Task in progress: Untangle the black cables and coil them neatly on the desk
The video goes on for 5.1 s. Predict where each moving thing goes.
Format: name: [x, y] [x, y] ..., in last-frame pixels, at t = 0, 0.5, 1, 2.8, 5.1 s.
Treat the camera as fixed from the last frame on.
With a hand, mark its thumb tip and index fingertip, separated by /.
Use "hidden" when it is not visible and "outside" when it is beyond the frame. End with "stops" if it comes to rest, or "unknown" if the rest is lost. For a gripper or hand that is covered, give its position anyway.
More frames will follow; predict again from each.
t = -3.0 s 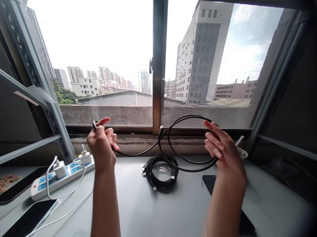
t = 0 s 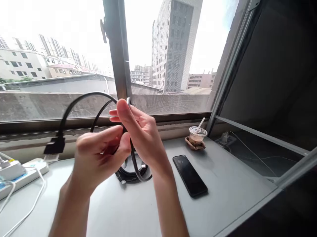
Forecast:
black HDMI cable: [109, 115] [131, 125] [125, 139] [108, 104] [106, 157]
left hand: [131, 141]/[119, 156] [129, 134]/[117, 108] [108, 116]/[100, 139] [128, 127]/[126, 138] [112, 132]/[111, 143]
right hand: [112, 106]/[107, 115] [135, 119]/[129, 108] [131, 123]/[121, 104] [124, 117]/[120, 105] [124, 123]/[111, 119]

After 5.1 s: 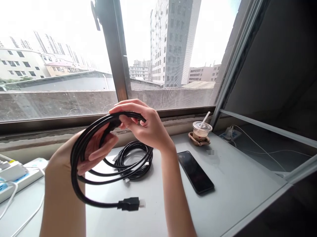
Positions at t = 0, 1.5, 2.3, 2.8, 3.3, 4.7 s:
black HDMI cable: [104, 158] [127, 124] [121, 128] [134, 133] [148, 117] [136, 167]
bundle of coiled black cables: [134, 161] [134, 161] [134, 161] [134, 161] [134, 161] [135, 171]
left hand: [110, 130]/[110, 141] [98, 106]/[105, 135] [99, 108]/[94, 129] [112, 108]/[112, 128] [129, 127]/[127, 140] [123, 180]/[120, 173]
right hand: [122, 119]/[107, 114] [141, 100]/[140, 95] [135, 112]/[136, 97] [137, 109]/[136, 102] [164, 99]/[174, 92] [146, 161]/[148, 151]

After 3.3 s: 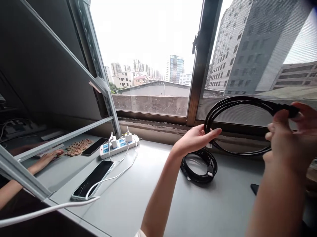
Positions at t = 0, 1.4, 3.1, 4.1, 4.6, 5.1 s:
black HDMI cable: [243, 125] [198, 167] [202, 163] hidden hidden hidden
bundle of coiled black cables: [199, 166] [195, 170] [200, 167] [196, 159] stops
left hand: [224, 130]/[215, 140] [187, 172]/[184, 164] [182, 165]/[184, 155] [175, 163]/[176, 164] [178, 165]/[178, 166] [173, 161]/[174, 161]
right hand: [272, 109]/[288, 102] [210, 167]/[211, 158] [214, 162]/[221, 156] [216, 166]/[215, 164] [218, 167]/[213, 166] [216, 168]/[214, 168]

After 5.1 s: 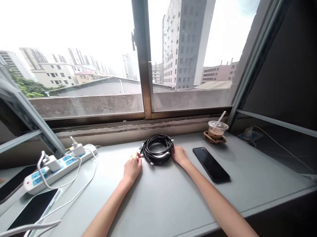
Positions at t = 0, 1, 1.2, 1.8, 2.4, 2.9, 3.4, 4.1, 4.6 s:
bundle of coiled black cables: [158, 149] [157, 148] [157, 148] [158, 148] [148, 153] [130, 153] [113, 157] stops
left hand: [138, 158]/[139, 158] [134, 158]/[133, 155] [134, 158]/[133, 154] [148, 157]/[146, 148] [158, 168]/[152, 164] [145, 161]/[139, 162] [129, 159]/[124, 157] [130, 158]/[125, 156] [119, 151]/[121, 153]
right hand: [173, 149]/[172, 150] [173, 149]/[175, 144] [173, 149]/[175, 144] [173, 151]/[172, 145] [167, 154]/[161, 154] [167, 155]/[163, 150] stops

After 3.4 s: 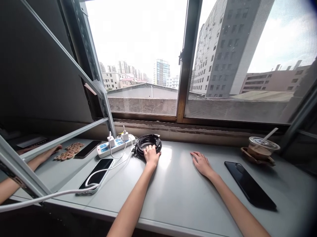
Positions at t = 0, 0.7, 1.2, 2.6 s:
left hand: [160, 151]/[156, 148] [161, 151]/[157, 148] [154, 142]/[155, 144] [156, 142]/[156, 142]

